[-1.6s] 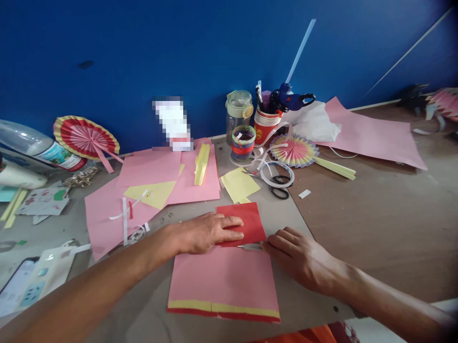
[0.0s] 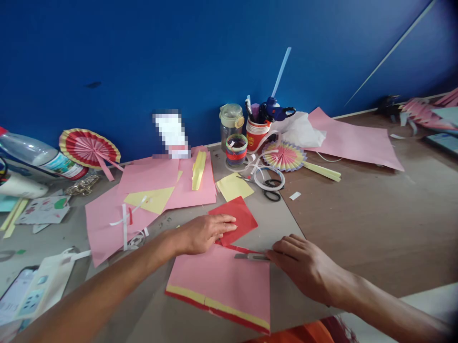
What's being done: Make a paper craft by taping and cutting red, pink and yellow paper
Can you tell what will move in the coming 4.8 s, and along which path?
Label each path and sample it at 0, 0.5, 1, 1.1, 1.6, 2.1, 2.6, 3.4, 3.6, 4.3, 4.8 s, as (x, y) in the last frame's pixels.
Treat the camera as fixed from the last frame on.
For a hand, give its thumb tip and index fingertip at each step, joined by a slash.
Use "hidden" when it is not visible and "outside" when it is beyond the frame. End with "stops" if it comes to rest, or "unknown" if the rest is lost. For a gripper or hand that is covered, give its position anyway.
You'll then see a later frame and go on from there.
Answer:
pink sheet with red and yellow borders: (222, 286) (221, 284) (222, 283) (223, 283) (225, 283) (225, 283) (221, 278) (226, 270) (229, 261) (232, 255) (232, 255)
red paper square: (235, 219) (236, 219) (235, 217) (235, 216) (236, 217) (235, 223) (226, 241) (185, 265) (160, 253) (222, 244) (243, 185)
utility knife: (266, 257) (260, 251) (259, 250) (260, 252) (268, 240) (281, 215) (296, 223) stops
left hand: (221, 234)/(239, 230) (221, 235)/(237, 230) (222, 234)/(237, 227) (222, 229)/(236, 220) (221, 218)/(224, 217) (220, 218)/(226, 214) (215, 231)/(217, 235) (165, 276)/(184, 269) (142, 257)/(158, 244) (193, 249)/(212, 237) (182, 229)/(191, 223)
right hand: (281, 258)/(269, 258) (272, 252)/(264, 257) (271, 252)/(262, 255) (273, 253)/(263, 256) (281, 245)/(269, 243) (286, 221)/(276, 211) (243, 285)/(229, 258) (249, 277)/(231, 253) (259, 258)/(236, 248) (219, 223)/(218, 219) (251, 177)/(245, 169)

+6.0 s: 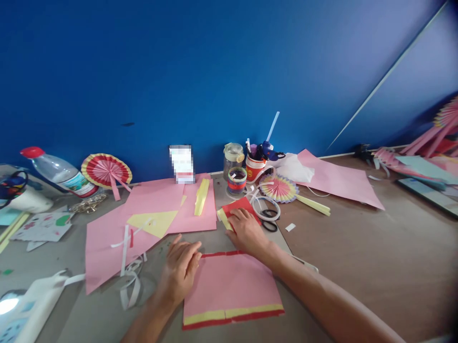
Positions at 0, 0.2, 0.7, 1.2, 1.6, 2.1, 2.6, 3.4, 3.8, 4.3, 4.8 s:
red paper square: (238, 210) (235, 206) (249, 211) (251, 213) (235, 216) stops
flat yellow paper square: (224, 218) (232, 213) (242, 206) (238, 203) (220, 218) stops
small yellow paper strip: (235, 223) (233, 219) (235, 216) (236, 213) (205, 265) (214, 237) (221, 225) (230, 210) stops
pleated yellow paper: (202, 196) (202, 196) (202, 196) (202, 196) (202, 196) (202, 196) (202, 196) (196, 249) (196, 239) (201, 238) (201, 244)
left hand: (196, 252)/(202, 244) (196, 251)/(201, 246) (222, 239)/(226, 224) (231, 211)/(229, 213) (196, 257)/(196, 259) (185, 250)/(186, 248) (181, 252)/(186, 242) (186, 253)/(194, 242) (191, 240)/(191, 228) (182, 237)/(194, 232) (203, 252)/(205, 261)
right hand: (229, 228)/(228, 228) (240, 212)/(239, 219) (244, 198)/(240, 201) (248, 198)/(248, 208) (221, 247)/(213, 242) (226, 236)/(221, 238) (217, 201)/(208, 196) (217, 239)/(209, 245) (215, 240)/(211, 246) (215, 246)/(206, 241) (224, 219)/(223, 232)

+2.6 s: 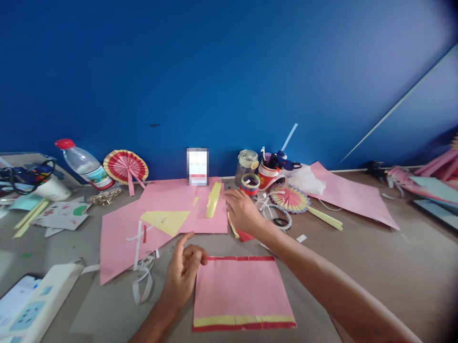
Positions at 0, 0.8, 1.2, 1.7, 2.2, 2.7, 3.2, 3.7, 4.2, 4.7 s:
small yellow paper strip: (233, 229) (241, 214) stops
pleated yellow paper: (213, 199) (210, 250) (210, 240) (214, 239) (215, 245) (227, 257) (229, 253) (225, 263) (225, 271) (221, 253)
left hand: (196, 250)/(200, 242) (205, 251)/(210, 242) (209, 239)/(207, 228) (201, 236)/(210, 232) (220, 253)/(220, 262) (228, 267)/(231, 280) (220, 258)/(222, 265) (217, 255)/(213, 262) (218, 255)/(217, 247) (202, 242)/(203, 252)
right hand: (231, 204)/(222, 199) (234, 241)/(226, 246) (232, 242)/(227, 248) (229, 248)/(220, 243) (240, 223)/(238, 235) (229, 248)/(232, 250) (232, 242)/(235, 242) (235, 251)/(236, 255) (234, 257)/(236, 259) (231, 241)/(232, 244)

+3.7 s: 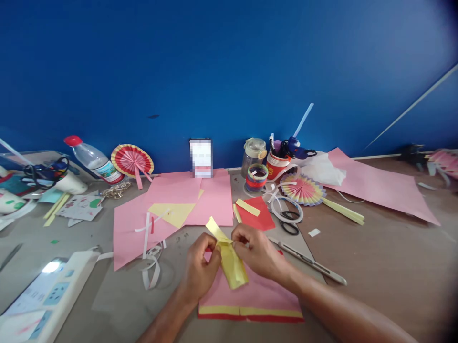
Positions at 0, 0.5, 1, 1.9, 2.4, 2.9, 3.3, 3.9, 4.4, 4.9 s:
pleated yellow paper: (229, 255) (229, 264) (224, 246) (245, 256) (244, 250) (231, 242) (228, 249) (241, 255) (238, 257) (241, 268)
left hand: (220, 248)/(216, 255) (221, 248)/(220, 240) (205, 235)/(206, 245) (227, 255)/(227, 241) (228, 263)/(234, 253) (229, 256)/(224, 246) (216, 240)/(213, 249) (231, 278)/(242, 277) (224, 279)/(236, 277) (231, 294)/(239, 296)
right hand: (239, 245)/(240, 248) (238, 251)/(239, 254) (234, 235)/(236, 238) (225, 266)/(225, 253) (234, 240)/(230, 240) (237, 234)/(240, 239) (234, 229)/(242, 237) (243, 240)/(239, 238) (243, 234)/(241, 236) (251, 216)/(237, 223)

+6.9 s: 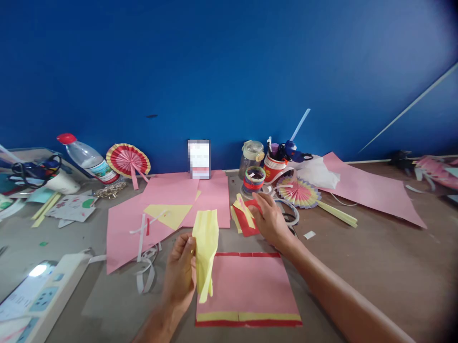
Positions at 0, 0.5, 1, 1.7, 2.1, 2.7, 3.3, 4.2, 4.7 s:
pleated yellow paper: (205, 250) (218, 249) (223, 250) (225, 250) (215, 243) (219, 241) (213, 230) (215, 234) (197, 228)
left hand: (197, 235)/(196, 240) (205, 243)/(203, 243) (203, 236)/(222, 238) (210, 248)/(213, 242) (193, 235)/(192, 237) (196, 235)/(194, 242) (208, 239)/(210, 237) (176, 231)/(191, 222) (186, 227)/(186, 227)
right hand: (251, 205)/(249, 197) (222, 251)/(223, 254) (228, 243)/(233, 251) (234, 244)/(239, 246) (234, 231)/(244, 240) (238, 227)/(246, 234) (233, 228)/(228, 222) (240, 228)/(243, 232) (249, 211)/(243, 213)

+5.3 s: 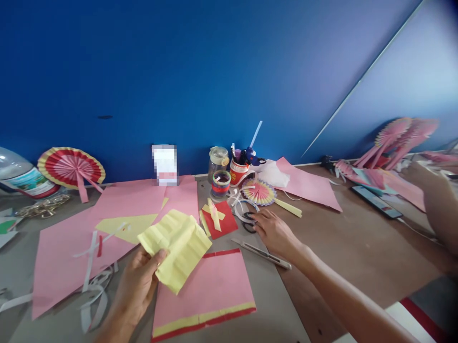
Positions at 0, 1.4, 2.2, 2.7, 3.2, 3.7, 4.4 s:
pleated yellow paper: (177, 248) (182, 254) (181, 255) (178, 251) (171, 248) (170, 246) (165, 244)
black-handled scissors: (248, 221) (246, 215) (276, 238) (278, 237) (223, 254) (226, 258) (222, 263)
left hand: (170, 249)/(164, 237) (172, 249)/(169, 235) (170, 250)/(171, 240) (166, 249)/(166, 235) (159, 246)/(157, 228) (157, 245)/(155, 228) (154, 243)/(151, 226)
right hand: (257, 226)/(250, 219) (251, 220)/(245, 208) (291, 245)/(276, 237) (289, 245)/(268, 240) (225, 270)/(219, 258) (227, 277)/(222, 267) (226, 278)/(213, 268)

